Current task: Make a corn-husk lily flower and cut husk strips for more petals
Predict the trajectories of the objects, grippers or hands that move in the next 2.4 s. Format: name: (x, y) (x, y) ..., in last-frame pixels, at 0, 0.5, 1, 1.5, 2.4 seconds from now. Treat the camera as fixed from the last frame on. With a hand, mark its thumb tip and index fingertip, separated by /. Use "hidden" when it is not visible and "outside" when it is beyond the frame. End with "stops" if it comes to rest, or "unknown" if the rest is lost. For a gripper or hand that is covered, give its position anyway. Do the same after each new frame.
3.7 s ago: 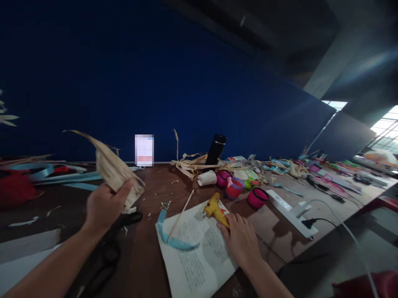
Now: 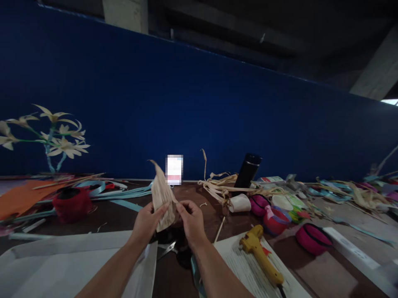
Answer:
large dried corn husk: (162, 197) (164, 199) (138, 194) (119, 200) (119, 200)
left hand: (168, 203)/(166, 204) (171, 206)/(168, 205) (148, 200)/(145, 201) (131, 206)/(128, 207) (130, 206)/(129, 208)
right hand: (179, 205)/(178, 208) (177, 205)/(175, 207) (183, 216)/(179, 219) (168, 236)/(161, 232) (160, 209)/(160, 208)

